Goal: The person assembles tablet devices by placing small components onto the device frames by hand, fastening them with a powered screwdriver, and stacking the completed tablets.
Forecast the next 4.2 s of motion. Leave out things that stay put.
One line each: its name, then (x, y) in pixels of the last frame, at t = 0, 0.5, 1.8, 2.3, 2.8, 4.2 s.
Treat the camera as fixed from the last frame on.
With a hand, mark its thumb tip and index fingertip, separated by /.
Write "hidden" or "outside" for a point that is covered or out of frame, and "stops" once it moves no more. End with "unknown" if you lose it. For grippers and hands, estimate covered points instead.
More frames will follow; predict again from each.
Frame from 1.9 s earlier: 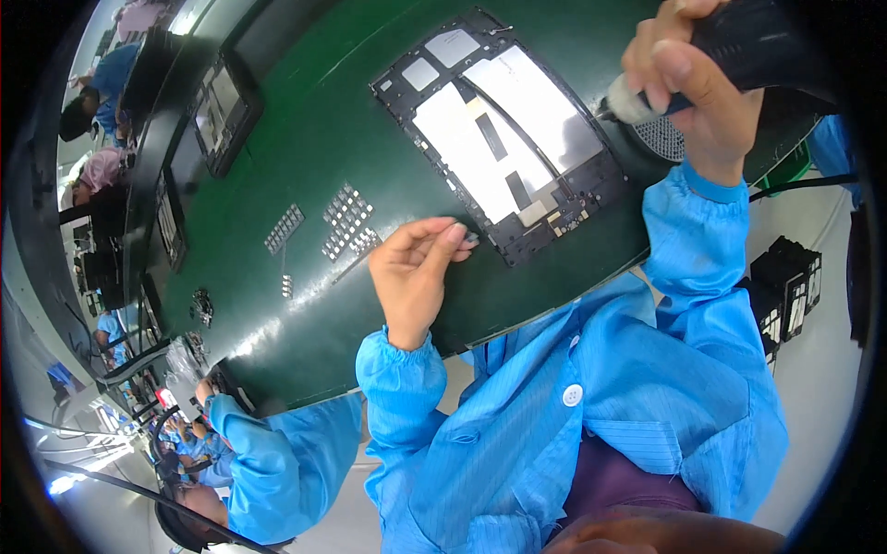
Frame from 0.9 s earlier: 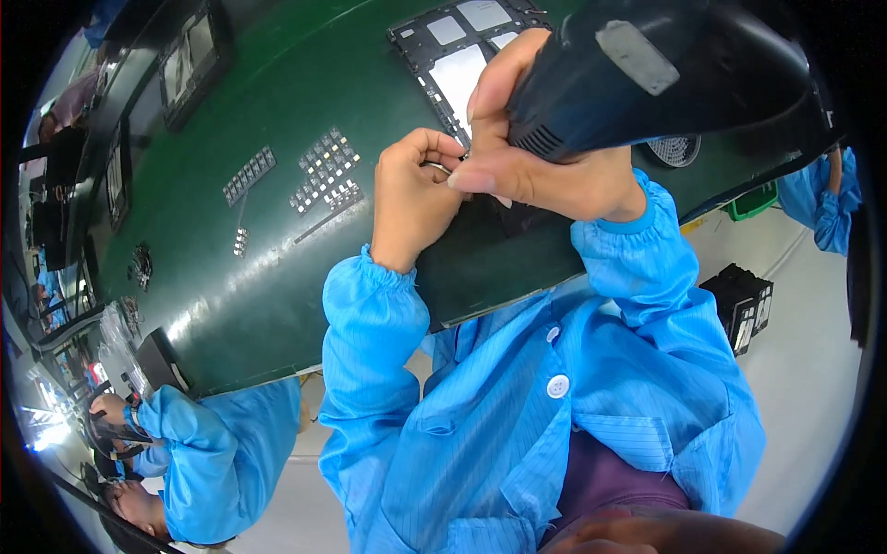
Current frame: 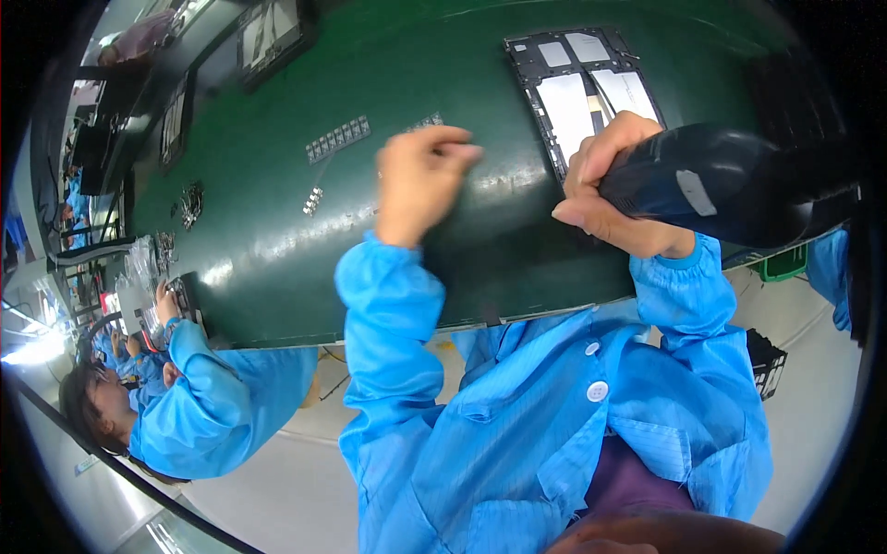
black powered screwdriver: (707, 183) (806, 160) (803, 150) (716, 94) (710, 94) (660, 163)
wide strip of small metal brackets: (427, 125) (411, 154) (426, 148) stops
left hand: (473, 155)/(464, 138) (385, 152)/(374, 142) (528, 183)/(524, 172) (499, 165)/(498, 157) (500, 169)/(512, 157) (722, 36)/(727, 14)
right hand: (561, 207)/(588, 169) (788, 152)/(804, 135) (772, 117)/(786, 111) (619, 122)/(625, 76) (597, 149)/(621, 125) (667, 281)/(655, 224)

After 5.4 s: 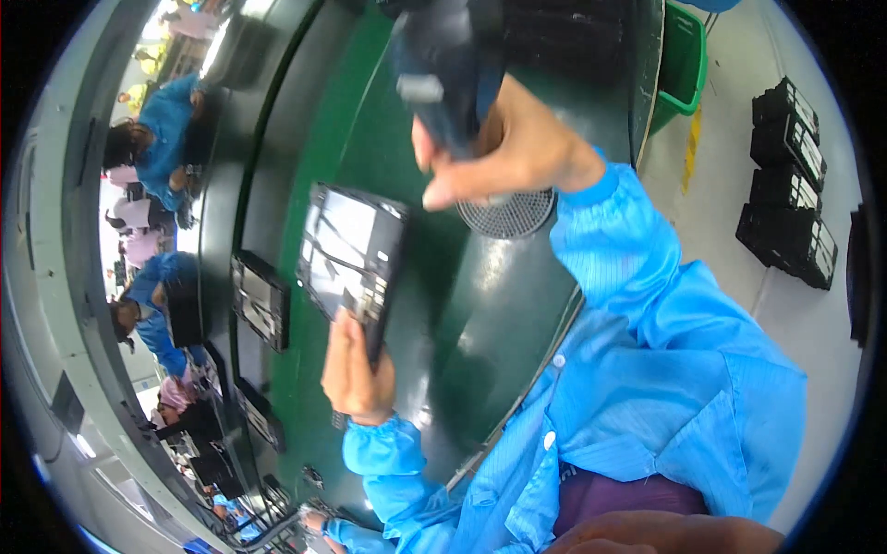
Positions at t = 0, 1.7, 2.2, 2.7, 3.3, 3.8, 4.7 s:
black powered screwdriver: (446, 76) (373, 332) (364, 352) (368, 343) (385, 361) (396, 239) (469, 125)
black and silver tablet frame: (349, 263) (406, 302) stops
left hand: (358, 337)/(349, 317) (429, 362)/(428, 358) (429, 349)/(428, 347) (425, 347)/(422, 343) (416, 356)/(409, 350) (361, 388)/(352, 385) (455, 391)/(435, 373)
right hand: (434, 215)/(429, 173) (357, 370)/(340, 332) (372, 410)/(347, 392) (386, 402)/(367, 398) (388, 408)/(372, 396) (435, 281)/(396, 235) (432, 165)/(436, 134)

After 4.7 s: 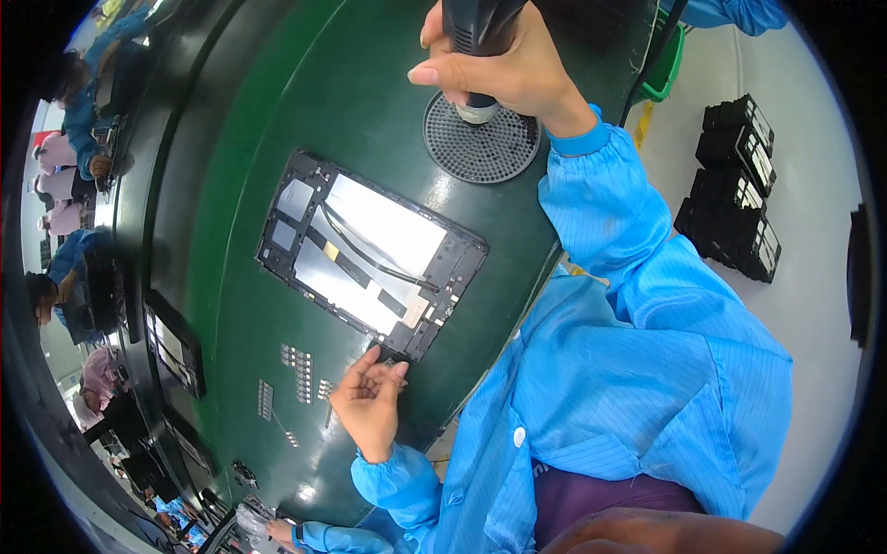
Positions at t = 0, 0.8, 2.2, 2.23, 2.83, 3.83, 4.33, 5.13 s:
black powered screwdriver: (478, 35) (295, 251) (332, 135) (346, 132) (315, 352) (346, 338) outside (473, 18)
black and silver tablet frame: (371, 256) (371, 256) (295, 191) (273, 186) (172, 320) stops
black and silver tablet frame: hidden hidden hidden hidden outside outside (275, 204) (363, 239)
left hand: (403, 367)/(377, 346) (386, 350)/(374, 330) (365, 256)/(341, 245) (332, 249)/(311, 242) (274, 100)/(251, 78) unknown
right hand: (422, 72)/(433, 40) (292, 348)/(268, 341) (309, 227)/(282, 172) (318, 228)/(291, 174) (410, 419)/(365, 388) (503, 416)/(428, 415) (407, 96)/(406, 47) (415, 85)/(421, 49)

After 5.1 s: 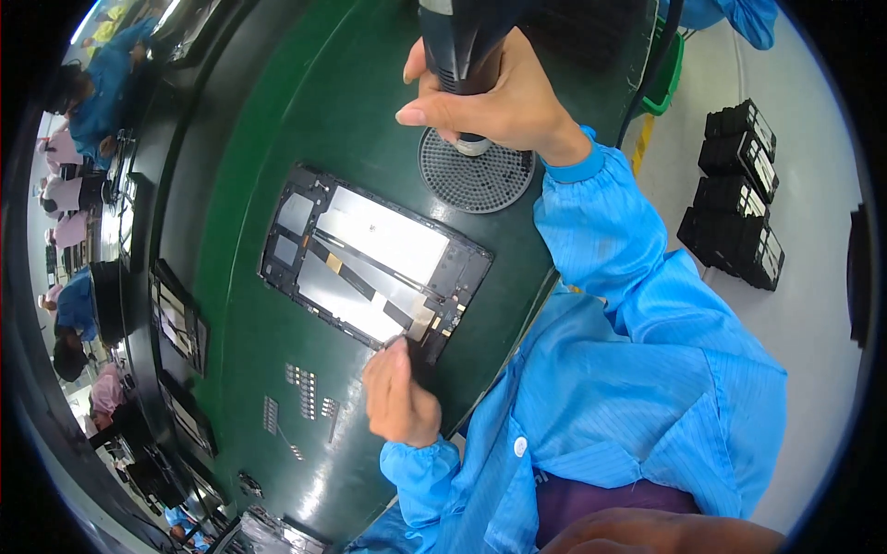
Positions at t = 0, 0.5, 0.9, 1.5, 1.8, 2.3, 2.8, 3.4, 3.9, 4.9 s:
black powered screwdriver: (464, 48) (522, 65) (329, 334) (319, 345) (344, 295) (347, 350) (430, 156) (484, 64) (473, 61) (265, 344)
left hand: (411, 359)/(398, 346) (356, 379)/(350, 373) (388, 336)/(385, 334) (378, 321)/(373, 316) (381, 318)/(374, 315) (363, 333)/(353, 325) (299, 374)/(288, 372) (346, 369)/(339, 375) (418, 375)/(391, 356) (391, 354)/(385, 340)
right hand: (409, 121)/(413, 82) (427, 108)/(452, 53) (322, 375)/(280, 333) (320, 411)/(289, 372) (348, 381)/(318, 381) (347, 403)/(317, 394) (358, 262)/(334, 179) (428, 107)/(434, 65) (415, 115)/(422, 75) (312, 388)/(271, 370)

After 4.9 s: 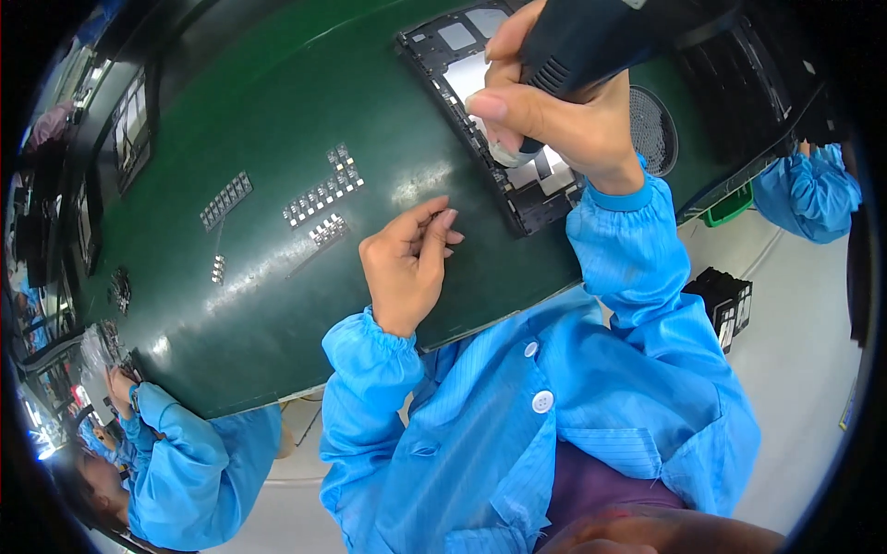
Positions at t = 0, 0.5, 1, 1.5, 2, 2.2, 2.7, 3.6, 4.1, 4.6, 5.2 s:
black powered screwdriver: (596, 48) (630, 74) (726, 63) (629, 68) (599, 186) (649, 215) (629, 162) (746, 100) (718, 98) (714, 92) (744, 110)
black and silver tablet frame: (492, 111) (492, 111) (498, 83) (278, 12) (183, 71) stops
black and silver tablet frame: hidden hidden hidden hidden (776, 89) (776, 89) (755, 56) (489, 120) (493, 133) stops
left hand: (443, 217)/(442, 201) (438, 231)/(451, 219) (544, 192)/(556, 158) (310, 29)/(301, 12) (742, 122)/(756, 89) (760, 161)/(770, 116) (728, 79)/(756, 70) (430, 224)/(472, 189) (508, 247)/(518, 205) (428, 208)/(425, 188) (464, 211)/(453, 207)
right hand: (489, 141)/(513, 69) (466, 165)/(487, 105) (667, 68)/(675, 13) (554, 135)/(552, 77) (636, 338)/(594, 293) (672, 338)/(634, 306) (651, 317)/(617, 277) (692, 97)/(725, 86) (667, 85)/(686, 72) (666, 85)/(675, 73) (694, 114)/(705, 66)

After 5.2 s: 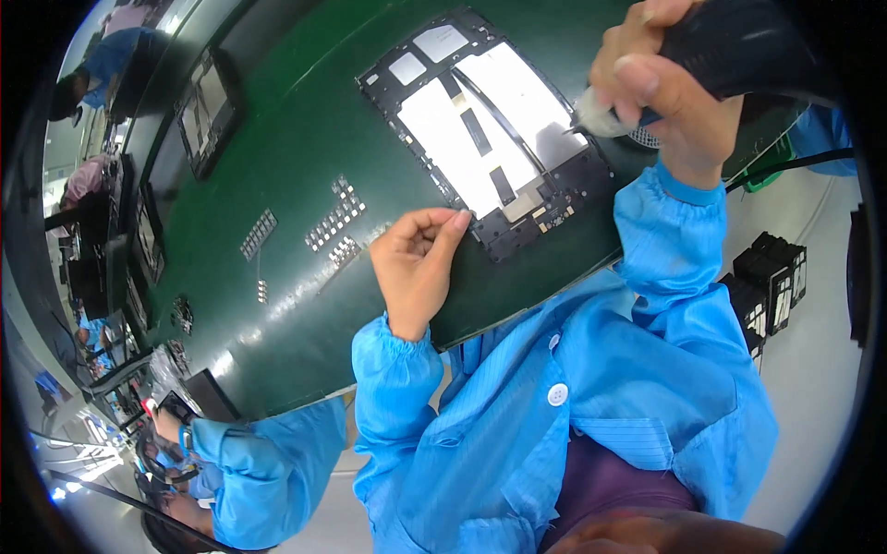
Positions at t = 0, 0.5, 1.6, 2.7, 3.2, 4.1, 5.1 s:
black powered screwdriver: (714, 58) (574, 96) (588, 172) (712, 49) (710, 46) (520, 43) (554, 72)
left hand: (462, 218)/(453, 214) (459, 193)/(443, 185) (386, 192)/(370, 177) (418, 235)/(402, 227) (478, 277)/(453, 254) (441, 240)/(440, 224) (494, 267)/(497, 245)
right hand: (645, 82)/(647, 12) (422, 219)/(419, 148) (437, 243)/(435, 216) (663, 49)/(672, 26) (660, 56)/(677, 31) (403, 164)/(401, 111) (415, 191)/(414, 136)

